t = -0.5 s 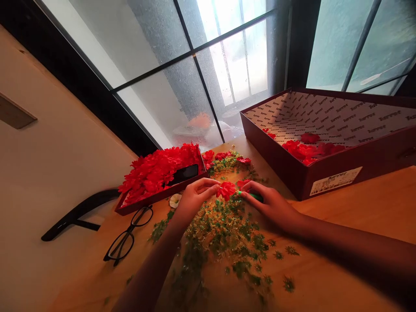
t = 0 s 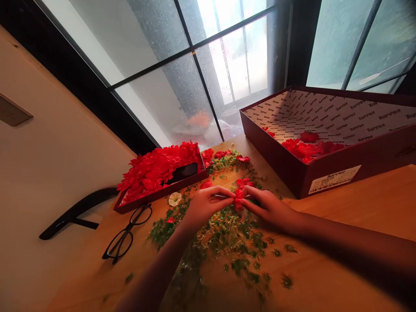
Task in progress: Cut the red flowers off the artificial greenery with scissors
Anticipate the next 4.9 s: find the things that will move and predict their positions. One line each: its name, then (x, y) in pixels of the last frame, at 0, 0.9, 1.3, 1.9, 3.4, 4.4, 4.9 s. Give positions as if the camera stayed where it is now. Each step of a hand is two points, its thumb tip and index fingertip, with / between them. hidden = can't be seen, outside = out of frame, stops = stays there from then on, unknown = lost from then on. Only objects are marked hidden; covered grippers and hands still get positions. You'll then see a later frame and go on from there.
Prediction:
red artificial flower: (239, 199) (239, 190) (239, 190) (239, 189) (238, 194) (244, 193) hidden
left hand: (234, 201)/(235, 199) (219, 194)/(218, 196) (213, 187)/(213, 178) (218, 189)/(219, 180) (227, 197)/(226, 196) (219, 191)/(218, 178) (199, 185)/(202, 184)
right hand: (240, 203)/(240, 204) (240, 194)/(239, 197) (241, 195)/(240, 199) (241, 196)/(239, 199) (241, 201)/(238, 202) (244, 200)/(246, 202) unknown

